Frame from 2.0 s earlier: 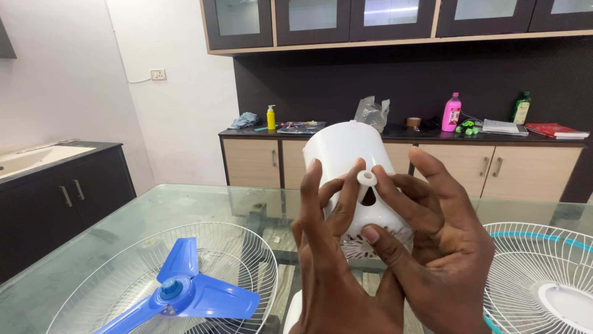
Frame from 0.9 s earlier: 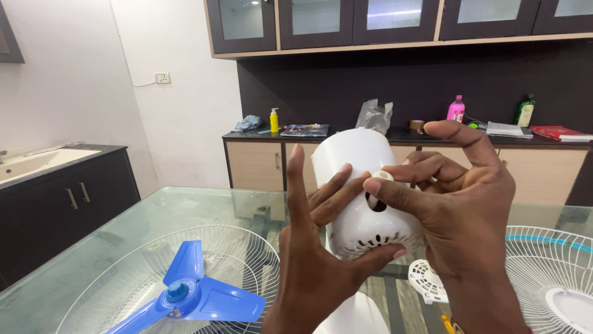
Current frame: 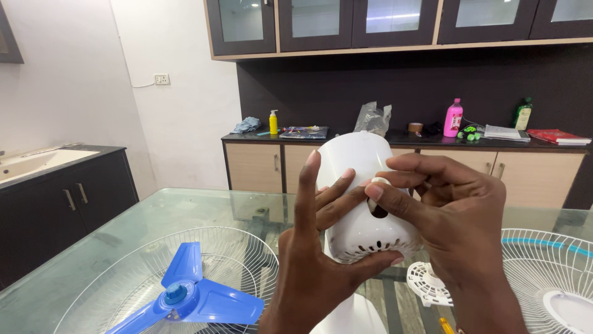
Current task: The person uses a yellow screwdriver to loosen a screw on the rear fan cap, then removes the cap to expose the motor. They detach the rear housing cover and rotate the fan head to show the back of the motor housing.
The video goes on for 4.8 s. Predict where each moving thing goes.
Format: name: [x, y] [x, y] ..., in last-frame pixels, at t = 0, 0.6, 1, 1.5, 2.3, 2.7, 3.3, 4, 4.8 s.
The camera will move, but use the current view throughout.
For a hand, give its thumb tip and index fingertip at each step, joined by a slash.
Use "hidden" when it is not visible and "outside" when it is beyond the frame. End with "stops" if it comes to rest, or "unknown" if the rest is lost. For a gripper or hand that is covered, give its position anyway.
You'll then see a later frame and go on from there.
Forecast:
left hand: [402, 254]/[312, 154] [402, 257]/[314, 156] [402, 257]/[303, 158] [402, 258]/[307, 159] [402, 255]/[305, 157] [401, 256]/[306, 156] [404, 258]/[312, 157] [402, 257]/[308, 158] [401, 258]/[323, 162]
right hand: [378, 187]/[390, 161] [381, 179]/[401, 170] [384, 185]/[389, 178] [384, 194]/[390, 194] [378, 192]/[394, 167] [391, 194]/[396, 144] [382, 196]/[404, 148] [386, 190]/[417, 150] [384, 185]/[413, 148]

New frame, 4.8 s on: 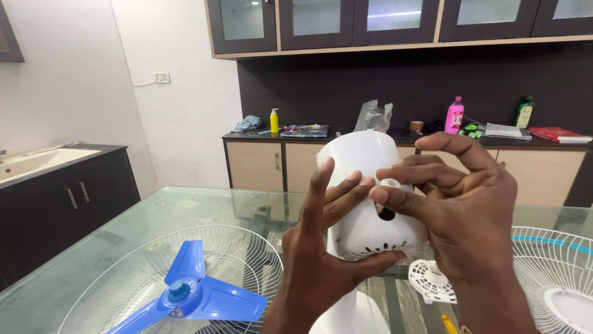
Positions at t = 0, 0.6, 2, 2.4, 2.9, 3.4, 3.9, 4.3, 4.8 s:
small white oscillation knob: [390, 185] [388, 188] [374, 196] [376, 195] [377, 193] [368, 194] stops
left hand: [401, 257]/[325, 162] [395, 261]/[331, 173] [387, 268]/[318, 183] [387, 268]/[319, 183] [387, 268]/[320, 182] [380, 261]/[316, 179] stops
right hand: [385, 185]/[414, 148] [370, 195]/[388, 168] [370, 197]/[388, 167] [369, 197]/[386, 185] [371, 206]/[387, 213] [363, 202]/[393, 215] [364, 201]/[377, 189] [363, 197]/[394, 186] [359, 201]/[377, 180]

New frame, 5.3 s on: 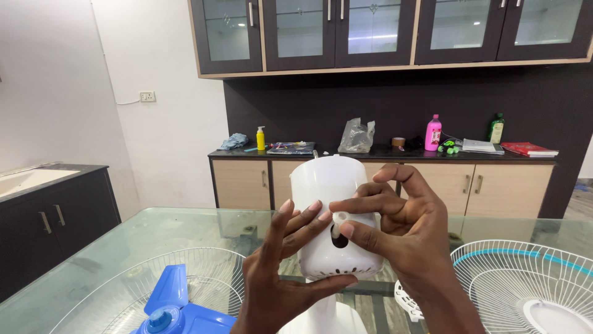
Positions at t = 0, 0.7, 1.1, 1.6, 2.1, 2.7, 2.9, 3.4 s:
right hand: [347, 224]/[373, 178] [334, 223]/[366, 178] [342, 220]/[371, 160] [331, 223]/[363, 164] [340, 220]/[371, 168] [341, 220]/[352, 163] [339, 219]/[364, 169] [324, 222]/[362, 168]

